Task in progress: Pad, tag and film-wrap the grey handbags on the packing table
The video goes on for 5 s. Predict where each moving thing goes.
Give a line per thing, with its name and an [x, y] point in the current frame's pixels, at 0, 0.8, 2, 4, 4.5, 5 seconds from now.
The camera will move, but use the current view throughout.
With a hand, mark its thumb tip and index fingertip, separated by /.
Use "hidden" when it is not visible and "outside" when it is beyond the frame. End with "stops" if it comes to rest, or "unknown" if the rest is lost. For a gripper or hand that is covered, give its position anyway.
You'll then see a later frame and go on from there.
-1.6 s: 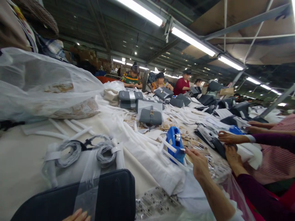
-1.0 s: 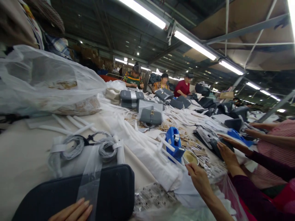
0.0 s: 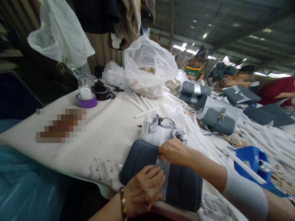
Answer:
grey handbag with coiled straps: [161, 172] [165, 166] [163, 156] [159, 163] [164, 162] [167, 162]
left hand: [164, 194]/[167, 178] [161, 197]/[161, 191] unknown
right hand: [160, 156]/[163, 155] [160, 195]/[152, 181] [148, 115]/[149, 117] [147, 114]/[149, 113] [178, 119]/[176, 121] [182, 129]/[181, 132]

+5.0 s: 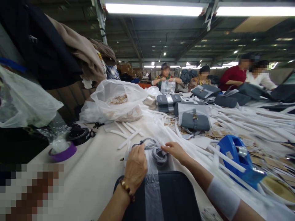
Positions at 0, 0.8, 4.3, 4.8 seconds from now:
grey handbag with coiled straps: [156, 190] [161, 185] [180, 201] [180, 201]
brown hang tag with white label: hidden hidden [173, 127] [178, 120]
left hand: [143, 155]/[145, 146] [167, 152]/[160, 148] unknown
right hand: [162, 147]/[163, 149] [157, 144]/[162, 149] [172, 129]/[173, 128] [177, 118]/[176, 120]

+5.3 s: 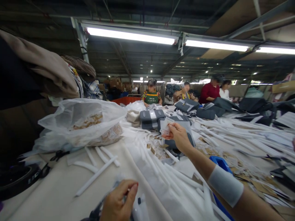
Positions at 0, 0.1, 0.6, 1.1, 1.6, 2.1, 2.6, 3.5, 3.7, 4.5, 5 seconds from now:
grey handbag with coiled straps: [135, 215] [135, 215] [135, 215] [135, 215] [135, 215] [135, 215] [135, 215] outside outside outside outside
brown hang tag with white label: [166, 128] [169, 130] [178, 158] outside outside outside outside [120, 192] [117, 189] [116, 194] [115, 210]
left hand: [137, 186]/[140, 188] [145, 173]/[148, 175] [183, 189]/[184, 176] [162, 190]/[167, 183] [175, 186]/[180, 197] [160, 183]/[164, 195] [164, 218]/[168, 214] unknown
right hand: [168, 125]/[168, 127] [170, 125]/[171, 127] [183, 152]/[181, 155] outside outside outside outside/[166, 206] [130, 182]/[131, 187] [125, 192]/[125, 194] [125, 195]/[123, 191] [116, 209]/[121, 196]

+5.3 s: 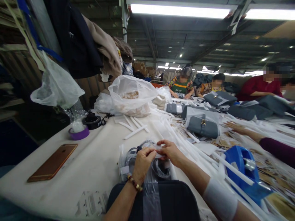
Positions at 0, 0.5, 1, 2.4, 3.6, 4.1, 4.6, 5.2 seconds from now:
brown hang tag with white label: [157, 149] [155, 149] [155, 150] [166, 139] [158, 146] stops
white foam tube: [136, 132] [136, 132] [136, 132] [136, 132] [141, 129] [140, 122] [199, 193] [208, 215]
left hand: [155, 152]/[159, 154] [168, 166]/[167, 158] [155, 151]/[156, 153] [154, 147]/[160, 144] [142, 133]/[141, 132] [138, 130]/[135, 131] [176, 191]/[185, 171] [178, 202]/[187, 201]
right hand: [157, 151]/[158, 145] [156, 148]/[157, 143] [158, 147]/[157, 144] [164, 141]/[162, 144] [186, 155]/[186, 160] [198, 160]/[196, 156] [237, 202]/[227, 194] outside/[248, 220]

